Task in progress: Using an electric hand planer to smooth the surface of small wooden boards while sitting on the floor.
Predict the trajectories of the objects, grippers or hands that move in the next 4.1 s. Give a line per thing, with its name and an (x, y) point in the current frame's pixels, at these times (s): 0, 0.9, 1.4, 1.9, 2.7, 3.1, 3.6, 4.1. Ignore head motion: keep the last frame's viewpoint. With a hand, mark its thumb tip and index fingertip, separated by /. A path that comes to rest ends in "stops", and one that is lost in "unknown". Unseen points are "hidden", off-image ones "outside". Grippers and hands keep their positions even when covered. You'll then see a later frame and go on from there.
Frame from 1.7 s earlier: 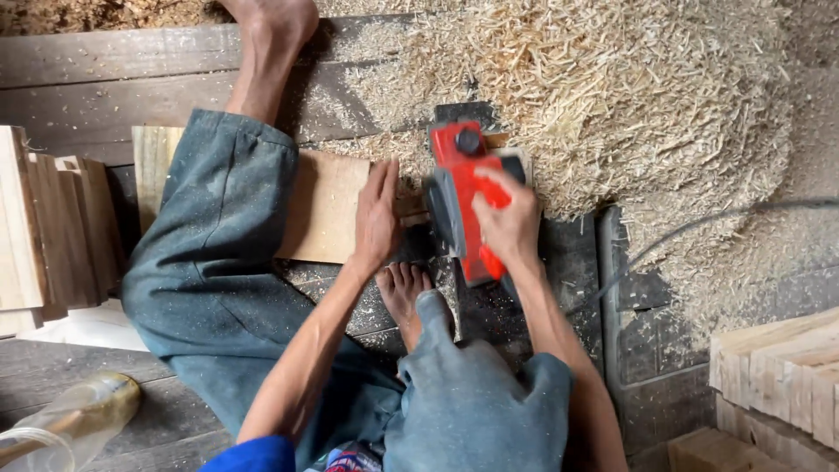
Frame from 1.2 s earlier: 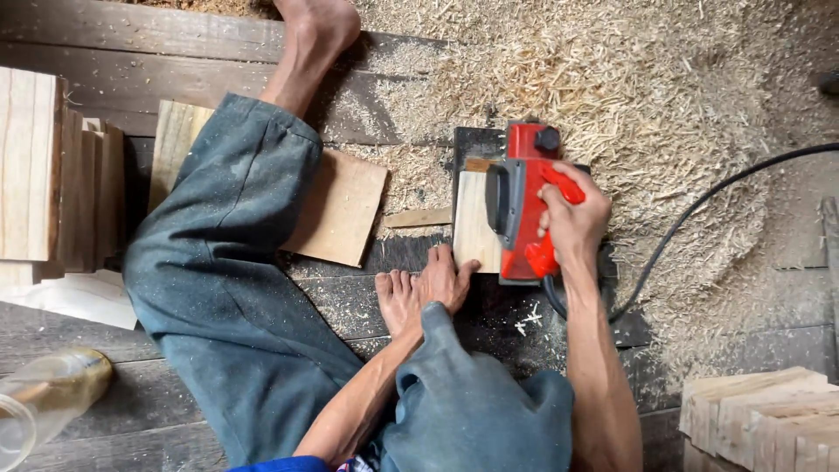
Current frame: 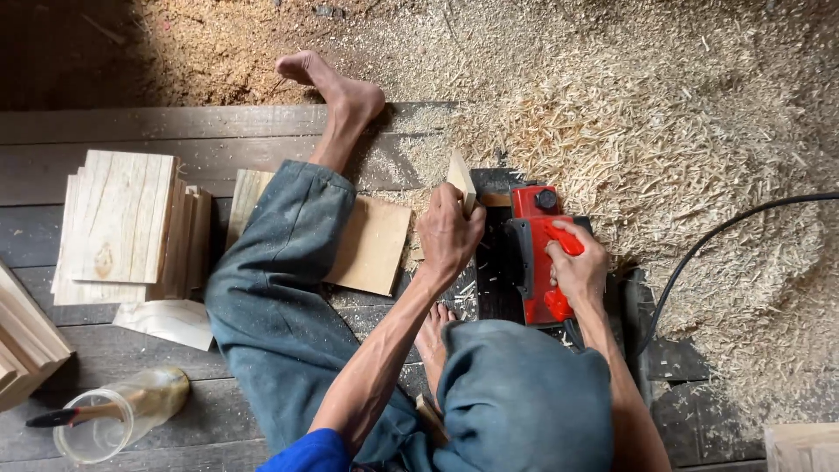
pale square wooden board: (460, 184) (431, 196) (417, 226) (436, 204) (416, 206) (402, 220) (356, 235) (355, 202)
left hand: (471, 210)/(458, 202) (458, 218)/(429, 181) (425, 264)/(418, 237) (431, 242)/(425, 229) (415, 246)/(408, 212) (378, 210)/(367, 216) (375, 215)/(337, 180) (377, 264)/(366, 245)

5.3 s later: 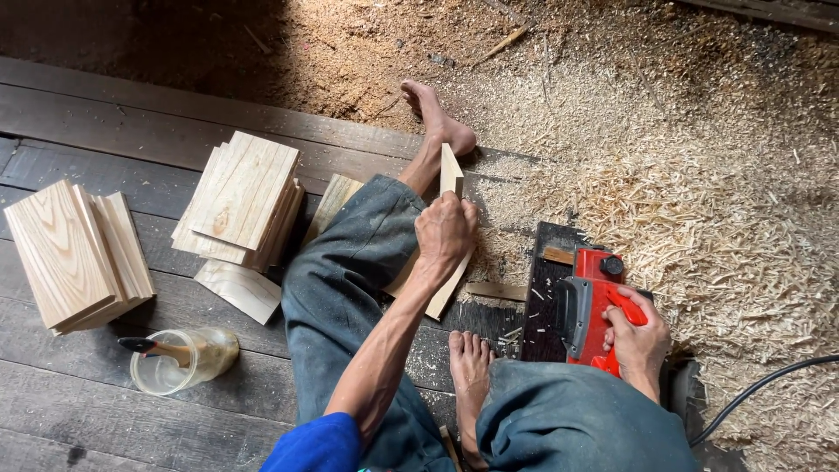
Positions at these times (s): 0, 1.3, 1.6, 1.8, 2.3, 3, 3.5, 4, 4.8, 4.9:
red electric hand planer: (594, 309) (586, 426) (598, 401) (602, 374) (619, 281) (566, 379) (594, 266) (543, 389) (567, 241) (569, 239)
pale square wooden board: (451, 190) (553, 304) (563, 302) (560, 296) (549, 301) (558, 299) (542, 307) (560, 300) (543, 323) (543, 323)
left hand: (467, 205)/(457, 212) (536, 312)/(517, 267) (548, 311)/(528, 265) (543, 305)/(528, 266) (544, 306)/(529, 266) (530, 297)/(527, 266) (524, 291)/(526, 265) (527, 289)/(520, 257) (504, 305)/(502, 295) (517, 312)/(511, 301)
right hand: (611, 310)/(621, 291) (586, 450)/(597, 433) (587, 417)/(599, 398) (592, 380)/(604, 364) (626, 271)/(632, 257) (561, 392)/(571, 373) (603, 254)/(609, 239) (533, 407)/(547, 387) (583, 232)/(588, 215) (590, 230)/(597, 213)

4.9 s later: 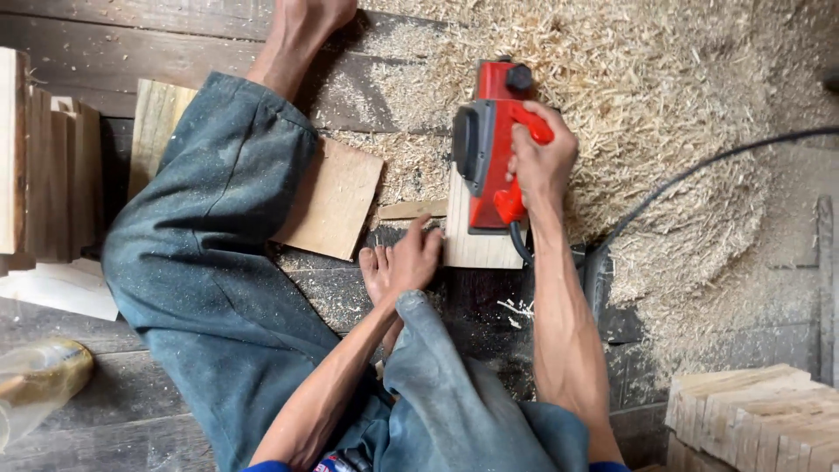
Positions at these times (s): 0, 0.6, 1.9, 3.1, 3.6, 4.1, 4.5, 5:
red electric hand planer: (497, 144) (539, 218) (535, 228) (535, 215) stops
pale square wooden board: (472, 236) (404, 177) (383, 196) (34, 126) (93, 124) outside (95, 70) (77, 63)
left hand: (444, 229)/(435, 215) (372, 217)/(378, 214) (398, 223)/(398, 179) outside (56, 189)/(93, 214) (4, 123)/(64, 137) (96, 124)/(133, 124) (102, 109)/(122, 72)
right hand: (521, 129)/(528, 105) (551, 206)/(561, 184) (555, 215)/(563, 192) (553, 210)/(563, 185) (554, 212)/(563, 187) (554, 208)/(568, 185) (552, 206)/(564, 184) (555, 214)/(565, 189)

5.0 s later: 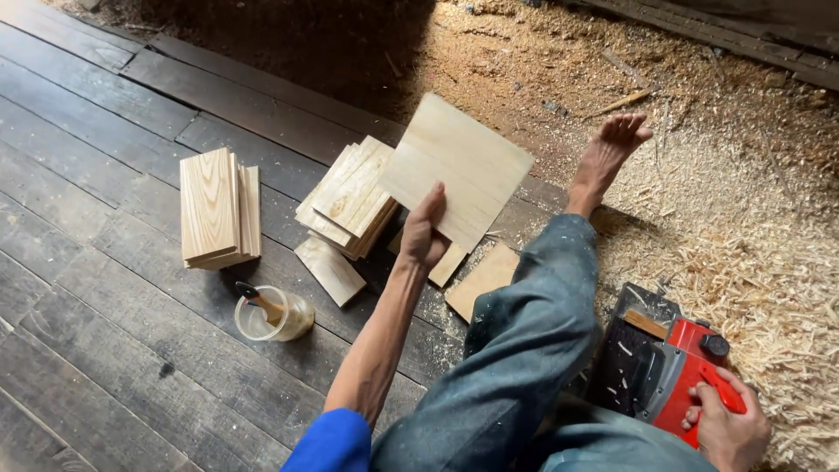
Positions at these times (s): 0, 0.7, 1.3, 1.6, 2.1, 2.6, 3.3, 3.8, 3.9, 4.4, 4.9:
pale square wooden board: (456, 170) (468, 178) (456, 224) (456, 228) (450, 228) (459, 215) (462, 145) (440, 216) (439, 218) (469, 223) (479, 231)
left hand: (444, 190)/(450, 181) (458, 218)/(451, 183) (459, 221)/(459, 222) (472, 224)/(450, 205) (479, 214)/(466, 212) (455, 207)/(447, 190) (451, 150)/(468, 163) (429, 168)/(488, 157) (435, 166)/(482, 163) (473, 159)/(492, 189) (481, 161)/(499, 198)

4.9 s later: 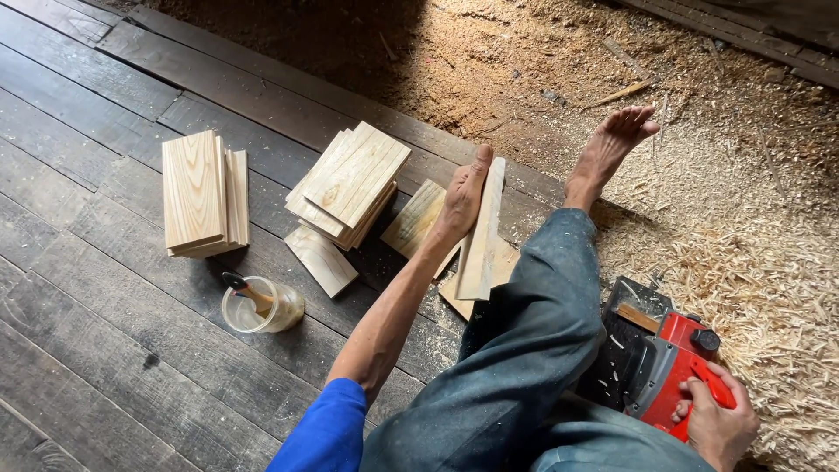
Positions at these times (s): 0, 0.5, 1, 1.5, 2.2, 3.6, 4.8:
red electric hand planer: (676, 375) (676, 377) (673, 380) (676, 391) (692, 392) outside outside
pale square wooden board: (481, 229) (453, 218) stops
tan square wooden board: (496, 273) (496, 273) (490, 268) (500, 274) (720, 166) outside (715, 424)
left hand: (483, 154)/(501, 193) (434, 169)/(427, 187) (520, 293)/(506, 256) (502, 273)/(495, 246) (497, 183)/(469, 175) outside (606, 383)/(589, 368)
right hand: (690, 380)/(709, 363) (693, 379)/(709, 363) (693, 380)/(709, 361) (693, 383)/(712, 366) (703, 382)/(722, 366) outside outside

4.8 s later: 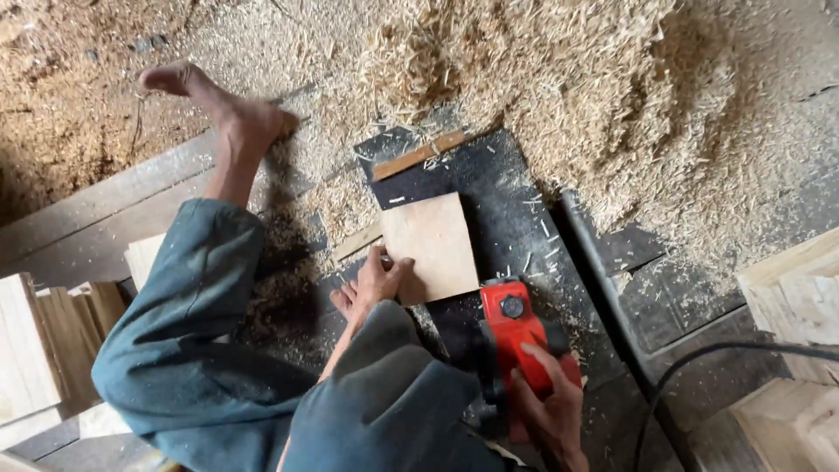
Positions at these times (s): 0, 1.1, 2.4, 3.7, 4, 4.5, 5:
red electric hand planer: (519, 354) (518, 360) (422, 161) (461, 290) (409, 217) (442, 271) (390, 228)
tan square wooden board: (430, 248) (416, 273) (389, 214) (388, 205) (363, 220) (392, 197) (405, 178)
left hand: (409, 252)/(397, 249) (412, 281)/(376, 273) (394, 218)/(363, 197) (389, 218)/(364, 196) (380, 229)/(370, 206) (399, 224)/(375, 193) (345, 238)/(342, 232)
right hand: (516, 373)/(526, 345) (525, 391)/(533, 364) (419, 153)/(416, 134) (463, 320)/(467, 293) (411, 218)/(406, 199) (447, 286)/(450, 263) (391, 232)/(382, 211)

